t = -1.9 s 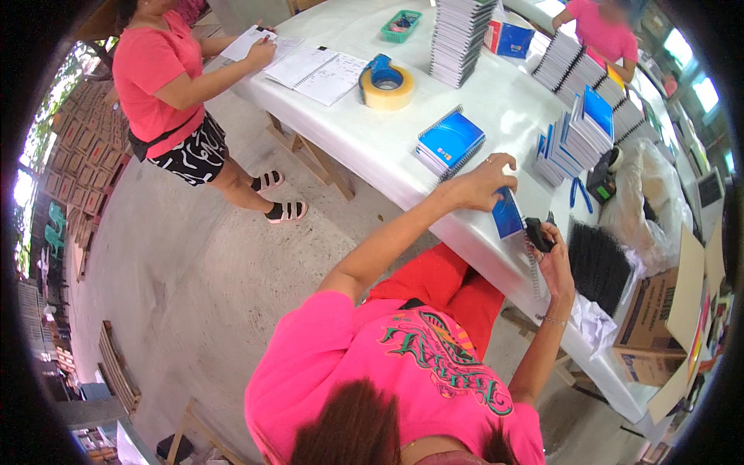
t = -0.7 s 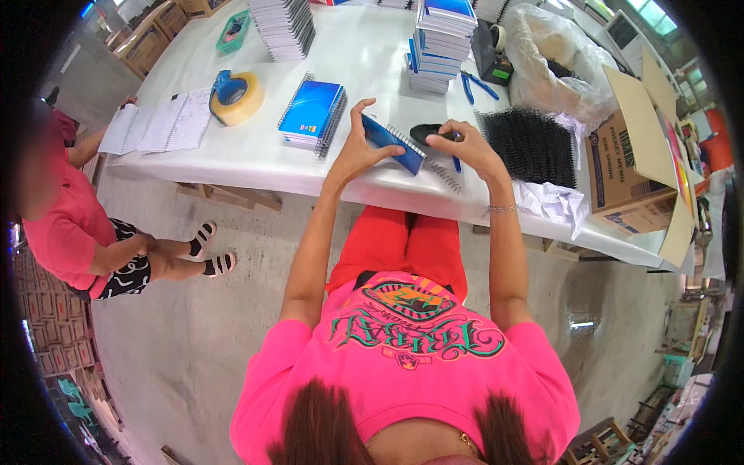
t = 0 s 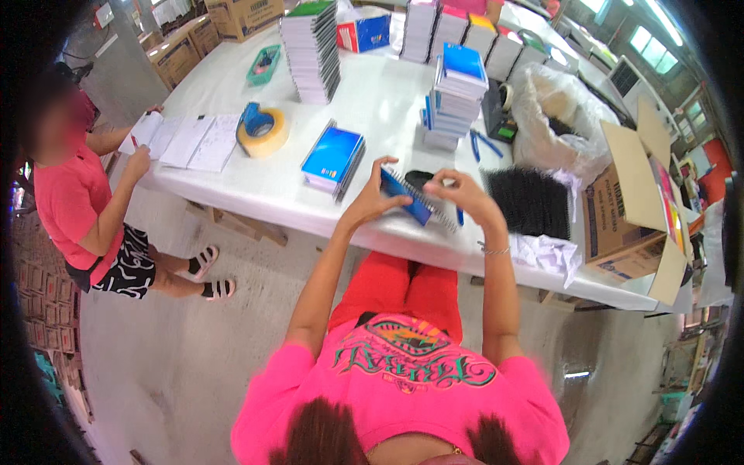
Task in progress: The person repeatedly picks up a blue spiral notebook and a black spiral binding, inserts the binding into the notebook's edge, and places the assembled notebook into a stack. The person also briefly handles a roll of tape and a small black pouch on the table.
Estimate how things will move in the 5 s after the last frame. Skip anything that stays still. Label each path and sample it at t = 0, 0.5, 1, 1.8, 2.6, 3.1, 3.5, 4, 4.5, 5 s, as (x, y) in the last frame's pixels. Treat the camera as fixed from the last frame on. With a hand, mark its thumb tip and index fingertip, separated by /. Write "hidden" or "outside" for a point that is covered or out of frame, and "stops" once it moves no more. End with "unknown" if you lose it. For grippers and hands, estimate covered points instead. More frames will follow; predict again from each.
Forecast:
blue spiral notebook: (406, 195) (409, 194) (412, 192) (415, 197) (415, 196) (416, 194) (414, 193) (371, 155) (342, 105) (338, 149)
small black pouch-like pad: (421, 181) (422, 174) (423, 160) stops
blue-handled cutting pliers: (459, 214) (459, 214) (459, 214) (493, 191) (404, 217) (396, 218) (401, 225) (455, 196) (465, 191) (463, 192)
black spiral binding coil: (421, 198) (420, 192) (419, 183) (421, 189) (419, 185) (419, 182) (416, 180) (375, 133) (361, 101) (338, 124)
left hand: (412, 203)/(392, 158) (414, 202)/(397, 160) (396, 188)/(385, 173) (394, 189)/(390, 184) (391, 190)/(391, 181) (386, 194)/(390, 182) (386, 198)/(389, 185) (346, 152)/(344, 139) (339, 71)/(355, 64) (365, 129)/(375, 119)
right hand: (425, 189)/(432, 190) (419, 180)/(430, 182) (451, 175)/(466, 162) (479, 201)/(497, 188) (394, 235)/(410, 202) (388, 235)/(405, 204) (391, 237)/(405, 212) (442, 207)/(455, 191) (450, 198)/(466, 183) (451, 198)/(465, 183)

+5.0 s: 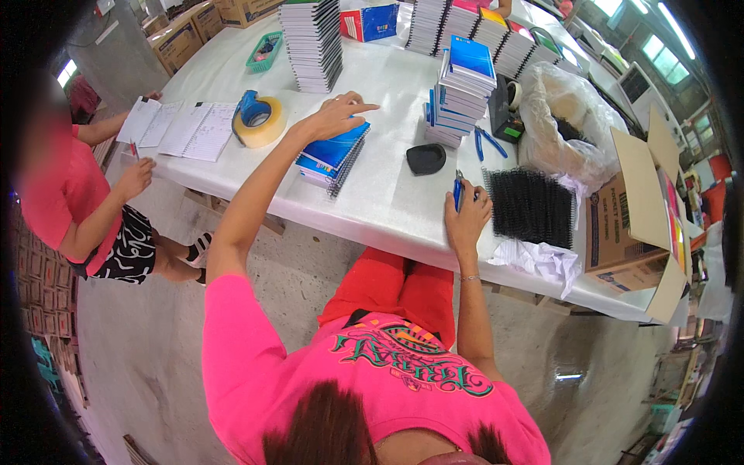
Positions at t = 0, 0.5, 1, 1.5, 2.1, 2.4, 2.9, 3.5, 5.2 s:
black spiral binding coil: (334, 116) (313, 137) (314, 138) (311, 140) (322, 131) (316, 130) (313, 139) stops
left hand: (362, 122)/(374, 111) (310, 181)/(322, 146) (312, 177)/(318, 148) (301, 139)/(304, 125) (318, 130)/(331, 130) (312, 130)/(327, 132) (285, 137)/(306, 133) (263, 152)/(280, 138) (262, 156)/(276, 139)
right hand: (449, 197)/(465, 182) (392, 156)/(395, 142) (357, 129)/(360, 121) (356, 143)/(369, 141) (357, 142)/(372, 137) (352, 142)/(369, 137) (366, 143)/(371, 143) (377, 155)/(374, 148) unknown

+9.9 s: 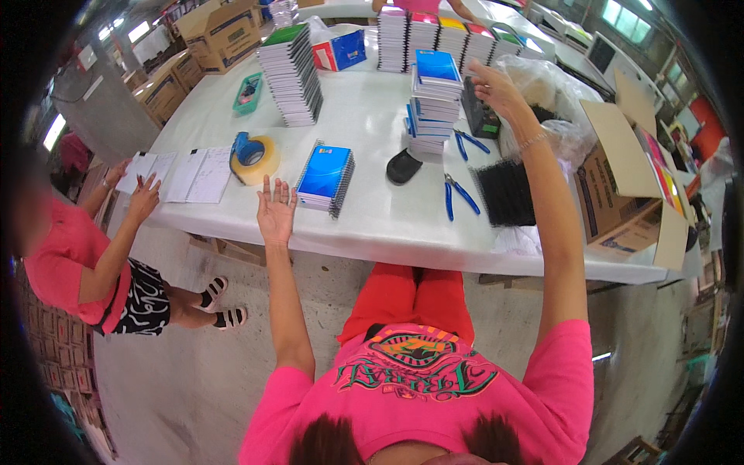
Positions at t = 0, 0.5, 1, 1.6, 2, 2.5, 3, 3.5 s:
blue spiral notebook: (437, 66) (444, 65) (420, 165) (411, 204) stops
left hand: (258, 191)/(266, 175) (268, 156)/(280, 136) (399, 178)/(410, 149) (404, 209)/(415, 196) (446, 217)/(421, 193) (442, 211)/(421, 194) (440, 213)/(423, 198) (439, 213)/(425, 201)
right hand: (473, 61)/(468, 70) (449, 72)/(455, 77) (441, 173)/(442, 152) (545, 190)/(554, 180) (558, 204)/(564, 198) (566, 208)/(568, 208) (567, 209)/(569, 209) (575, 210)/(576, 208)

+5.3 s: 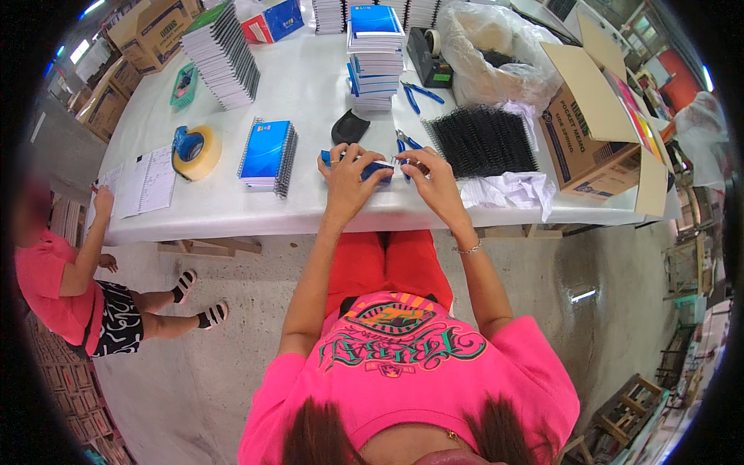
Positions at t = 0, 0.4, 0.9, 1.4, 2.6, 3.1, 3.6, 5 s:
blue spiral notebook: (358, 166) (359, 166) (358, 166) (356, 167) (345, 181) (349, 178) (353, 174) (361, 173)
small black pouch-like pad: (350, 128) (350, 128) (350, 128) (350, 128) (368, 154) (383, 140) (391, 163) (393, 161)
black spiral binding coil: (416, 165) (416, 164) (417, 165) (413, 171) (404, 209) (400, 199) (406, 196) (392, 177)
left hand: (390, 173)/(381, 164) (391, 171)/(381, 161) (389, 169)/(383, 157) (374, 165)/(344, 135) (354, 185)/(324, 164) (356, 181)/(328, 159) (362, 177)/(336, 155) (368, 181)/(338, 140)
right hand: (408, 167)/(403, 158) (410, 167)/(402, 161) (398, 160)/(403, 158) (387, 162)/(393, 162) (385, 183)/(375, 155) (390, 167)/(394, 149) (413, 166)/(406, 168) (399, 178)/(406, 175)

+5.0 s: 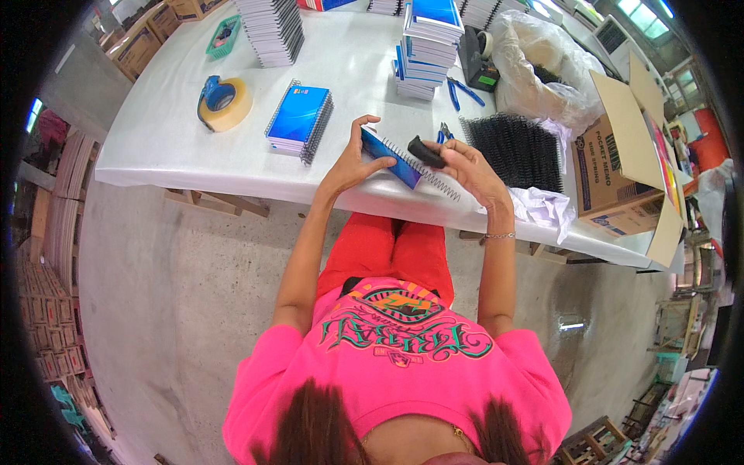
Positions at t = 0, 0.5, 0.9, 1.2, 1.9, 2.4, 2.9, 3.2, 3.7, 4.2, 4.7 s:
blue spiral notebook: (391, 158) (392, 159) (394, 162) (394, 161) (384, 149) (385, 149) (388, 149) (388, 145) (367, 140) (297, 98) (299, 108)
small black pouch-like pad: (427, 152) (418, 150) (413, 153) (403, 142) (404, 125) stops
blue-handled cutting pliers: (445, 136) (445, 136) (445, 136) (445, 136) (444, 147) (431, 169) (362, 174) (362, 171) (411, 173) (449, 148) (450, 148)
black spiral binding coil: (421, 169) (410, 163) (406, 163) (403, 160) (391, 139) (390, 136) (392, 136) (391, 132) (366, 121) (275, 88) (278, 101)
left hand: (397, 167)/(374, 120) (397, 167)/(378, 122) (396, 167)/(380, 123) (396, 167)/(379, 124) (361, 137)/(359, 135) (363, 141)/(363, 130) (355, 146)/(363, 134) (353, 147)/(362, 135) (342, 140)/(341, 127) (272, 99)/(265, 102) (273, 116)/(264, 121)
right hand: (429, 171)/(435, 169) (425, 160)/(427, 160) (429, 150)/(425, 155) (414, 147)/(412, 149) (434, 154)/(453, 134) (422, 166)/(435, 141) (359, 182)/(364, 150) (358, 181)/(363, 156) (402, 163)/(397, 147) (441, 151)/(452, 133) (442, 152)/(453, 134)

